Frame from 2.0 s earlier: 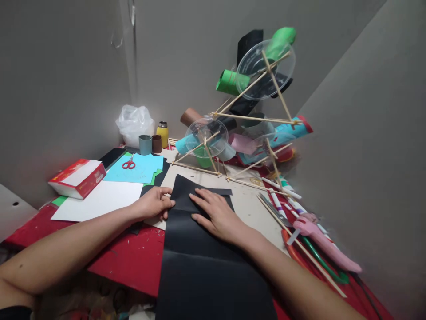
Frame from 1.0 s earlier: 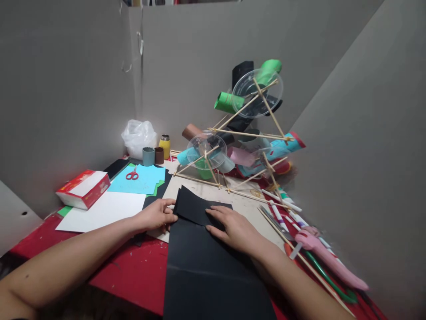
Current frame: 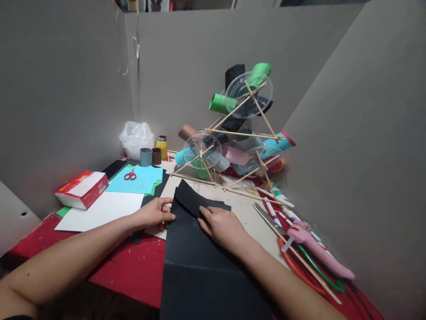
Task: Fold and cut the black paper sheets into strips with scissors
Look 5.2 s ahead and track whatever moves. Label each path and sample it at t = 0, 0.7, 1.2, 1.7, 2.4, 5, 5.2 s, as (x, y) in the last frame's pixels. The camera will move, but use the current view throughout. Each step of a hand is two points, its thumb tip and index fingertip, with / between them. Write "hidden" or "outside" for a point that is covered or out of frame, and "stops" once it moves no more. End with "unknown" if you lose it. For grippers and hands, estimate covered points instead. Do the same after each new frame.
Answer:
large creased black paper sheet: (210, 268) (211, 267) (210, 268) (210, 269) (210, 268) (190, 256) (191, 253)
black paper offcut with curved cutout: (195, 201) (195, 202) (195, 201) (196, 202) (197, 202) (109, 190) (109, 190)
right hand: (202, 219)/(200, 211) (207, 218)/(201, 211) (207, 217)/(201, 211) (207, 217)/(202, 211) (208, 218)/(202, 210) (138, 188)/(139, 185) (158, 188)/(159, 186)

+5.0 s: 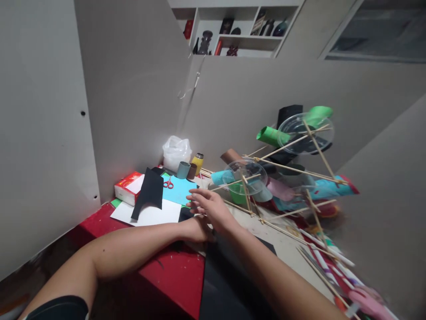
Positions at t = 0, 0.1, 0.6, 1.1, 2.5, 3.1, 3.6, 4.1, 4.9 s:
large creased black paper sheet: (233, 280) (235, 278) (255, 282) (265, 270) (290, 234) (258, 253) (257, 240) (255, 241) (253, 237)
left hand: (223, 237)/(223, 230) (219, 242)/(220, 233) (226, 238)/(212, 231) (230, 228)/(217, 226) (234, 239)/(248, 229) (219, 253)/(230, 252) (223, 244)/(217, 251) (222, 241)/(213, 244) (220, 237)/(233, 224)
right hand: (191, 196)/(190, 193) (212, 201)/(210, 199) (279, 223)/(275, 217) (305, 243)/(289, 239) unknown

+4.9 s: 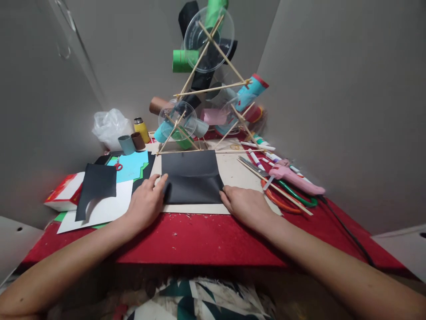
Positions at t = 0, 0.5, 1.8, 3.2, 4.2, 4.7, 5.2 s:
large creased black paper sheet: (191, 178) (191, 175) (188, 179) (188, 177) (200, 157) (186, 147) (185, 145)
left hand: (164, 195)/(170, 178) (206, 237)/(211, 202) (177, 239)/(177, 203) (170, 177)/(160, 180) (178, 180)/(187, 187) (170, 176)/(172, 194) (166, 175)/(173, 191)
right hand: (223, 193)/(227, 198) (222, 190)/(226, 196) (212, 225)/(205, 205) (218, 213)/(209, 204) (197, 182)/(196, 206) (232, 167)/(219, 177) (231, 162)/(225, 171)

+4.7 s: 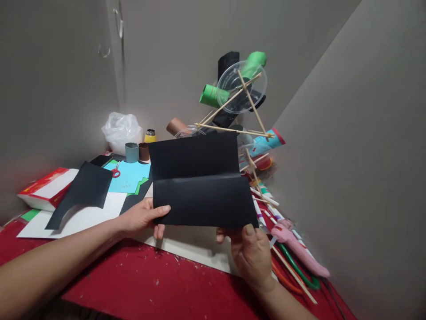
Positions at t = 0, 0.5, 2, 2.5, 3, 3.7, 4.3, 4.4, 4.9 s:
large creased black paper sheet: (198, 180) (197, 179) (200, 185) (199, 180) (198, 179) (204, 184) (207, 183) (204, 181) (192, 177)
left hand: (172, 207)/(168, 228) (169, 206)/(170, 225) (168, 210)/(167, 212) (170, 205)/(168, 214) (172, 207)/(168, 218) (179, 216)/(178, 232) (182, 225)/(184, 238) (181, 223)/(182, 237) (178, 216)/(175, 231)
right hand: (245, 223)/(225, 226) (243, 216)/(233, 221) unknown

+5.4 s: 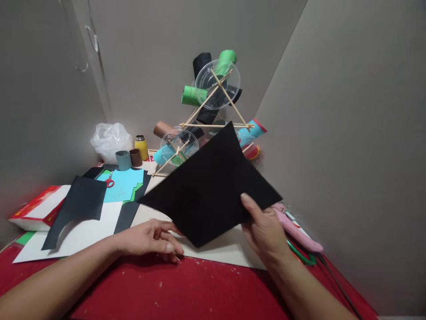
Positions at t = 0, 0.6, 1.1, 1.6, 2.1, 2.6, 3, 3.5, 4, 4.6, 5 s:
large creased black paper sheet: (191, 210) (206, 266) (208, 260) (208, 262) (207, 274) (197, 242) (195, 227) (197, 229) (205, 231) (202, 238) (214, 237)
left hand: (176, 245)/(184, 242) (170, 193)/(177, 204) (190, 218)/(195, 217) (192, 216)/(197, 219) (203, 214)/(204, 215) (181, 186)/(178, 185) (173, 185)/(173, 181) (174, 187)/(173, 184) (179, 194)/(179, 187) (183, 190)/(182, 185) (184, 193)/(183, 183)

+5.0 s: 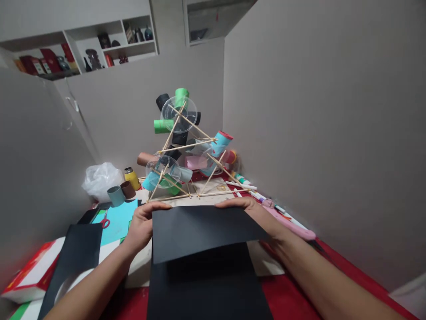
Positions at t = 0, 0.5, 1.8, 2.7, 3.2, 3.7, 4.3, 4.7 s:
large creased black paper sheet: (203, 256) (204, 263) outside outside outside outside outside outside
left hand: (169, 218)/(168, 209) (158, 223)/(158, 222) (173, 266)/(174, 279) (173, 246)/(178, 255) (172, 253)/(179, 254) (169, 261)/(181, 261) (181, 258)/(189, 259) (178, 252)/(183, 251)
right hand: (223, 215)/(216, 206) (229, 218)/(226, 216) (185, 266)/(206, 273) (184, 260)/(203, 265) (182, 266)/(201, 271) unknown

